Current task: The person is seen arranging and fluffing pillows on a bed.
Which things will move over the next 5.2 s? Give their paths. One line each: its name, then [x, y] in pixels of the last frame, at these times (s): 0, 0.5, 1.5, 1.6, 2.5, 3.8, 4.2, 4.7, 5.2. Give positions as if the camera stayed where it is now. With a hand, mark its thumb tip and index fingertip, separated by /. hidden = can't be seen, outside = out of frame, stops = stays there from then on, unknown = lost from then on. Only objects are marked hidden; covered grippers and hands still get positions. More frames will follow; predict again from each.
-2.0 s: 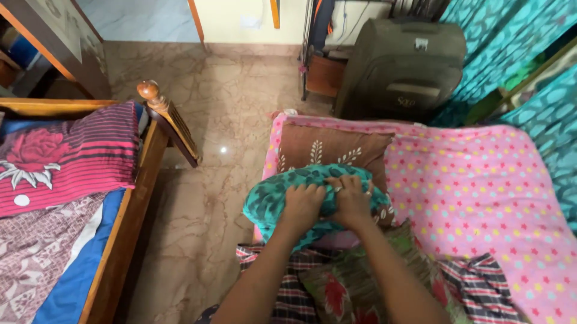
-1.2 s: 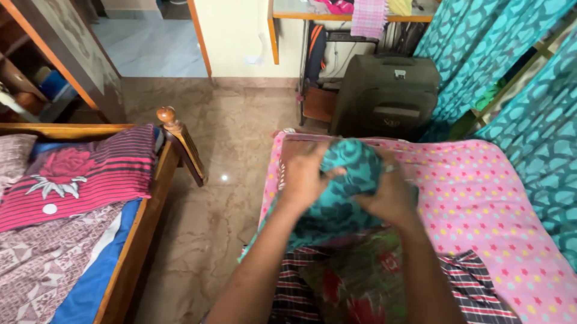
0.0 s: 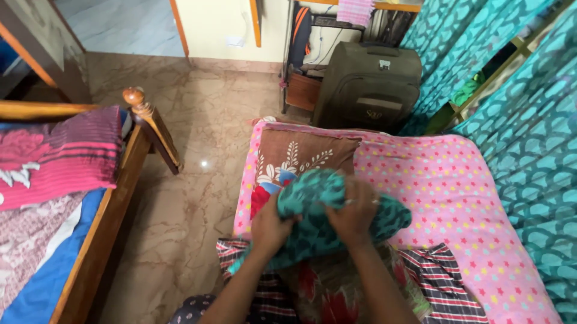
teal leaf-patterned pillow: [320, 216] [300, 235] [292, 242] [297, 243] [306, 233] [304, 234] [304, 233] [294, 234] [304, 225]
left hand: [302, 217]/[281, 188] [308, 250]/[308, 193] [338, 255]/[324, 196] [339, 260]/[336, 208] [336, 245]/[330, 191] [335, 197]/[336, 195] [340, 204]/[343, 195] [333, 232]/[336, 216] [330, 228]/[329, 182]
right hand: [318, 199]/[345, 176] [304, 233]/[309, 198] [324, 187]/[319, 181] [335, 196]/[332, 191] [380, 182]/[367, 167] [347, 224]/[331, 202] [351, 224]/[337, 209] [325, 227]/[318, 204] [347, 204]/[347, 188]

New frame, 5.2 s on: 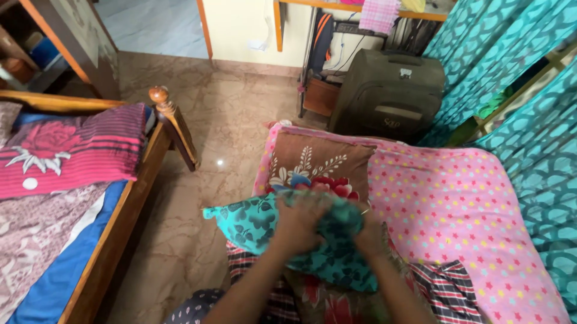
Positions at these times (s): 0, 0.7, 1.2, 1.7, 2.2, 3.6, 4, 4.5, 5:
teal leaf-patterned pillow: [302, 236] [298, 250] [329, 209] [315, 220] [311, 210] [317, 215] [309, 214] [304, 228] [331, 217]
left hand: [328, 241]/[329, 194] [293, 266]/[293, 236] [297, 207]/[268, 148] [307, 238]/[308, 206] [339, 205]/[335, 173] [334, 218]/[334, 172] [318, 239]/[321, 195] [310, 224]/[312, 211] [294, 202]/[290, 166]
right hand: [348, 218]/[349, 201] [304, 264]/[299, 221] [341, 203]/[349, 181] [314, 251]/[319, 199] [305, 209]/[315, 181] [319, 212]/[324, 179] [326, 243]/[327, 196] [320, 227]/[320, 203] [322, 223]/[315, 176]

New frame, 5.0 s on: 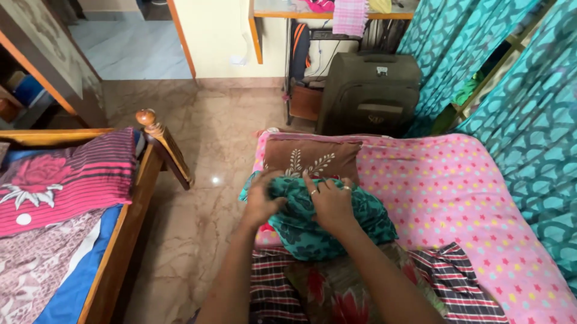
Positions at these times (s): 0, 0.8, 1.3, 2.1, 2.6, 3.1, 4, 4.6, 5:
teal leaf-patterned pillow: [323, 214] [307, 229] [308, 227] [303, 216] [302, 216] [305, 210] [309, 208] [301, 221] [296, 206]
left hand: [288, 204]/[280, 170] [333, 227]/[320, 180] [297, 220]/[313, 188] [304, 229]/[313, 192] [303, 213]/[304, 197] [283, 251]/[255, 200] [266, 213]/[272, 188] [288, 232]/[291, 202] [270, 203]/[276, 189]
right hand: [315, 221]/[304, 177] [329, 240]/[331, 209] [325, 225]/[332, 207] [310, 229]/[309, 202] [319, 224]/[319, 213] [299, 229]/[283, 192] [304, 214]/[308, 177] [320, 236]/[327, 209] [303, 217]/[311, 198]

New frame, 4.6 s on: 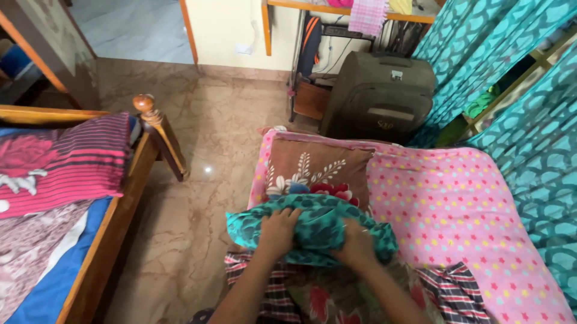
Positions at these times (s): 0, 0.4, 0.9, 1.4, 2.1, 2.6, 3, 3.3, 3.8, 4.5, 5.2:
teal leaf-patterned pillow: [311, 229] [306, 213] [324, 230] [311, 217] [302, 219] [318, 210] [323, 234] [320, 235] [327, 227] [307, 223] [315, 240]
left hand: [297, 241]/[303, 209] [279, 208]/[286, 193] [298, 230]/[293, 186] [298, 211]/[309, 191] [268, 218]/[261, 181] [333, 195]/[349, 158] [312, 239]/[323, 212] [315, 218]/[324, 208] [314, 227]/[321, 186] [316, 195]/[314, 195] [306, 219]/[303, 205]
right hand: [329, 247]/[339, 219] [312, 224]/[322, 206] [362, 253]/[358, 204] [335, 217]/[325, 200] [341, 232]/[374, 193] [349, 206]/[375, 180] [334, 262]/[344, 218] [327, 244]/[339, 226] [333, 233]/[350, 195] [318, 202]/[319, 202] [361, 225]/[371, 209]

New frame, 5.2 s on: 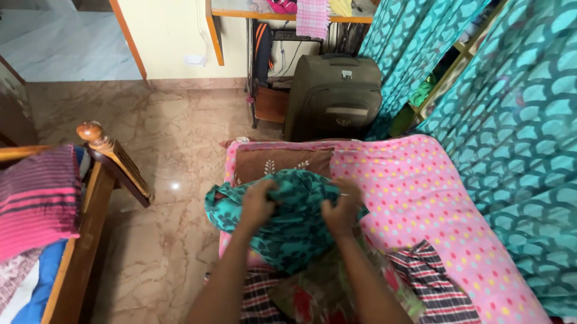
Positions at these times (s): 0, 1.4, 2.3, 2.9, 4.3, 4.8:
teal leaf-patterned pillow: [288, 216] [283, 209] [308, 194] [288, 228] [303, 237] [305, 225]
left hand: [279, 199]/[274, 186] [265, 191]/[265, 186] [267, 184]/[272, 169] [258, 209]/[258, 195] [280, 220]/[282, 213] [312, 211]/[324, 182]
right hand: [328, 197]/[335, 182] [287, 198]/[290, 170] [324, 188]/[322, 157] [293, 217]/[295, 187] [298, 208]/[303, 207] [321, 193]/[321, 190]

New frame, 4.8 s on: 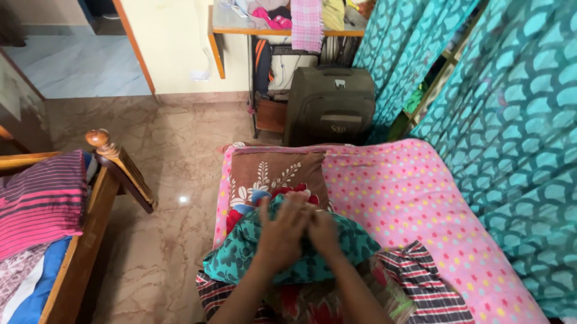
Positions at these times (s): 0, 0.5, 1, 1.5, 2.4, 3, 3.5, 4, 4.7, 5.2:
teal leaf-patterned pillow: [290, 245] [300, 217] [286, 208] [287, 218] [278, 219] [291, 224] [289, 205] [276, 209] [270, 191] [301, 186]
left hand: [297, 231]/[306, 201] [310, 206]/[301, 178] [272, 220]/[266, 181] [279, 220]/[271, 203] [284, 197]/[275, 171] [252, 208]/[252, 189] [281, 205]/[288, 174] [248, 188]/[255, 170] [278, 188]/[291, 170] [263, 195]/[241, 155]
right hand: [309, 212]/[309, 209] [347, 224]/[375, 189] [294, 215]/[302, 176] [293, 220]/[301, 192] [313, 226]/[317, 181] [304, 230]/[301, 195] [315, 216]/[332, 178] [288, 215]/[284, 208] [307, 242]/[328, 192] [317, 185]/[338, 138]

